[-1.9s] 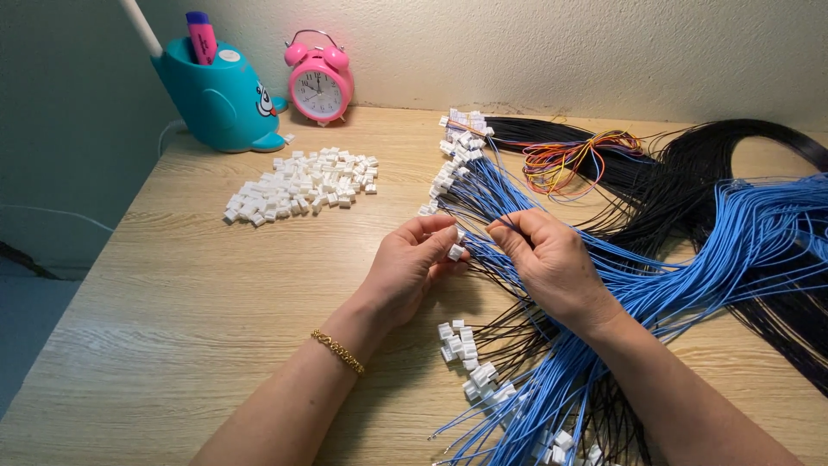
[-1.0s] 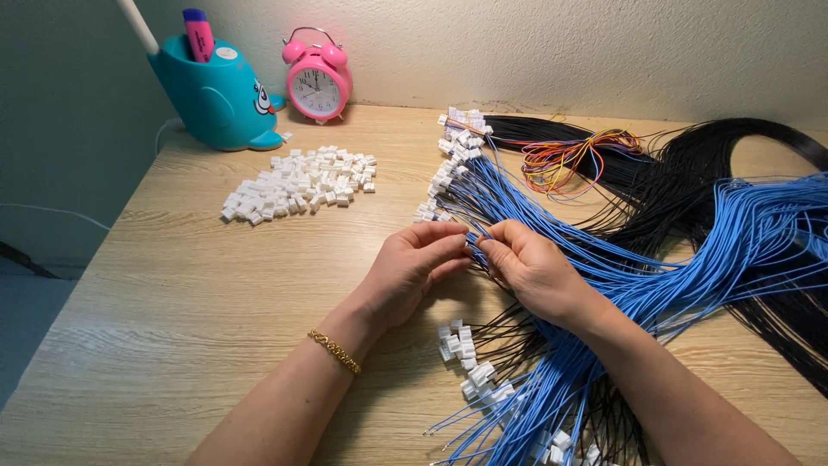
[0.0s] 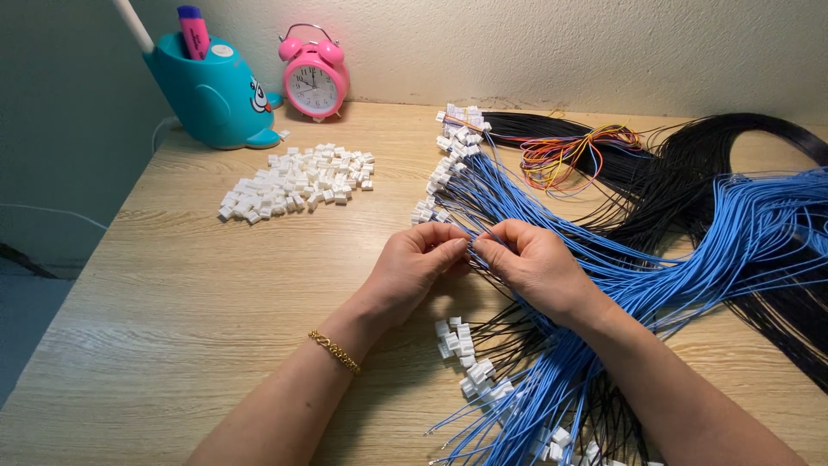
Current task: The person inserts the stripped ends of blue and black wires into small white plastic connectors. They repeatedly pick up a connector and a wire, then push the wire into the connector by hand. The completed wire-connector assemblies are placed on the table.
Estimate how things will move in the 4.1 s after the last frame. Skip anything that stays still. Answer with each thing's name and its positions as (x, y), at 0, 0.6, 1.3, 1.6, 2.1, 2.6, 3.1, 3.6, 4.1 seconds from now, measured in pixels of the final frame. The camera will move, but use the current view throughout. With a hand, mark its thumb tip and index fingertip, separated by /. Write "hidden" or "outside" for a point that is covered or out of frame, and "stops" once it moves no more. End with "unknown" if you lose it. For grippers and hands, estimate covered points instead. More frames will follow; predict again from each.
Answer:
thin blue wire: (488, 237) (494, 239) (497, 244) (491, 246) (475, 236) (491, 226) (478, 233) (505, 229) (507, 228)
left hand: (471, 242)/(472, 237) (458, 238)/(465, 225) (460, 234)/(460, 229) (463, 236)/(460, 233) (460, 231)/(457, 226) (458, 226)/(464, 218) (460, 222)/(465, 225) (469, 232)/(471, 235) (456, 246)/(471, 228)
right hand: (479, 241)/(477, 251) (484, 250)/(483, 256) (484, 252)/(484, 264) (481, 249)/(479, 263) (478, 246)/(471, 254) (485, 225)/(472, 231) (481, 239)/(468, 240) (480, 242)/(481, 245) (482, 243)/(479, 245)

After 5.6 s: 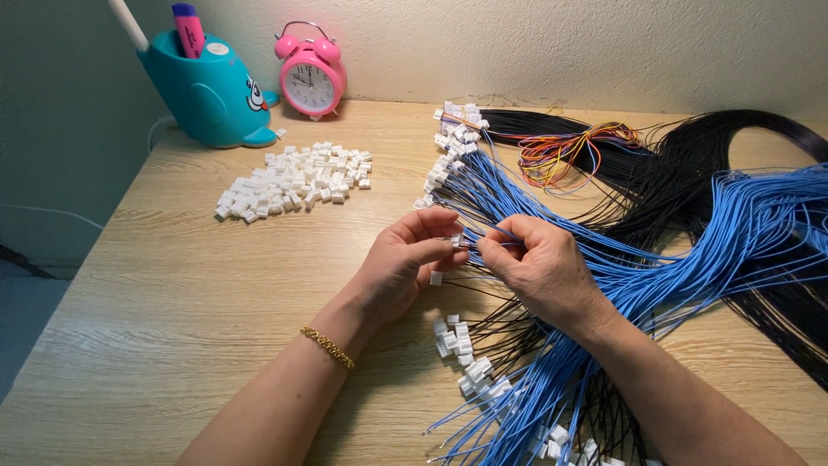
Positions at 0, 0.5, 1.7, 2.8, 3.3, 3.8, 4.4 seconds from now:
white connector with wires: (455, 238) (458, 240) (441, 230) hidden (426, 265) hidden hidden
thin blue wire: (501, 233) (501, 236) (507, 219) (469, 235) (485, 242) (488, 246) (491, 250)
left hand: (457, 244)/(456, 216) (458, 246)/(456, 217) (443, 238)/(444, 216) (473, 241)/(471, 203) (466, 245)/(479, 232) (479, 247)/(489, 230) (472, 291)/(467, 255)
right hand: (479, 244)/(486, 251) (479, 249)/(485, 255) (493, 217)/(482, 228) (478, 242)/(466, 260) (487, 256)/(483, 279) (491, 247)/(500, 279) (500, 245)/(495, 263)

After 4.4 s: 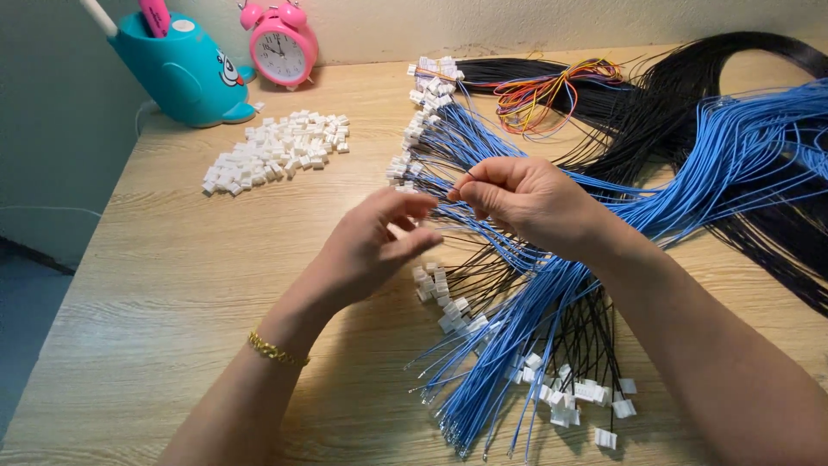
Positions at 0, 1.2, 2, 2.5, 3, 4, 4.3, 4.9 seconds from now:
white connector with black wire: (410, 227) (410, 227) (420, 198) (420, 203) (422, 203) (424, 201) (413, 202) (418, 208)
thin blue wire: (453, 192) (467, 224) (450, 173) (439, 187) (436, 192) (435, 196) hidden hidden
left hand: (439, 234)/(435, 201) (411, 240)/(403, 217) (413, 202)/(414, 190) (416, 208)/(423, 191) (417, 207)/(426, 192) (419, 205)/(425, 190) (413, 200)/(406, 185) (406, 198)/(404, 187)
right hand: (461, 185)/(457, 203) (467, 239)/(479, 241) (434, 199)/(438, 205) (438, 206)/(443, 214) (440, 208)/(445, 215) (441, 189)/(438, 203) (439, 185)/(425, 175) (439, 198)/(439, 209)

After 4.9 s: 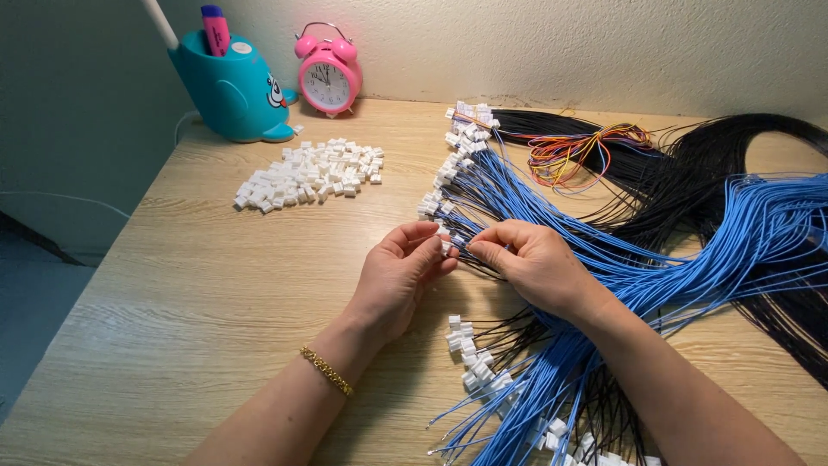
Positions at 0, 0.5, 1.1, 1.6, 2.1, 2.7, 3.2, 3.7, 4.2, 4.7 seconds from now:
white connector with black wire: (448, 249) (451, 252) (448, 273) (430, 308) (430, 308) (430, 308) (430, 308) (430, 308) (430, 308) hidden
white connector with wires: (441, 232) (449, 239) (435, 242) (445, 246) (450, 248) (450, 248) (455, 249) (452, 242) (442, 237) hidden
left hand: (439, 239)/(436, 226) (447, 243)/(444, 229) (439, 241)/(443, 221) (440, 240)/(449, 228) (440, 235)/(451, 241) (441, 235)/(452, 242) (448, 236)/(454, 243) (444, 228)/(452, 234) (438, 226)/(435, 223) (456, 262)/(459, 256)
right hand: (473, 243)/(471, 254) (468, 254)/(465, 266) (465, 275)/(460, 281) (471, 255)/(465, 257) (472, 257)/(475, 261) (471, 253)/(473, 264) (460, 250)/(460, 261) (470, 248)/(470, 253) (473, 313)/(474, 307) (477, 292)/(495, 290)

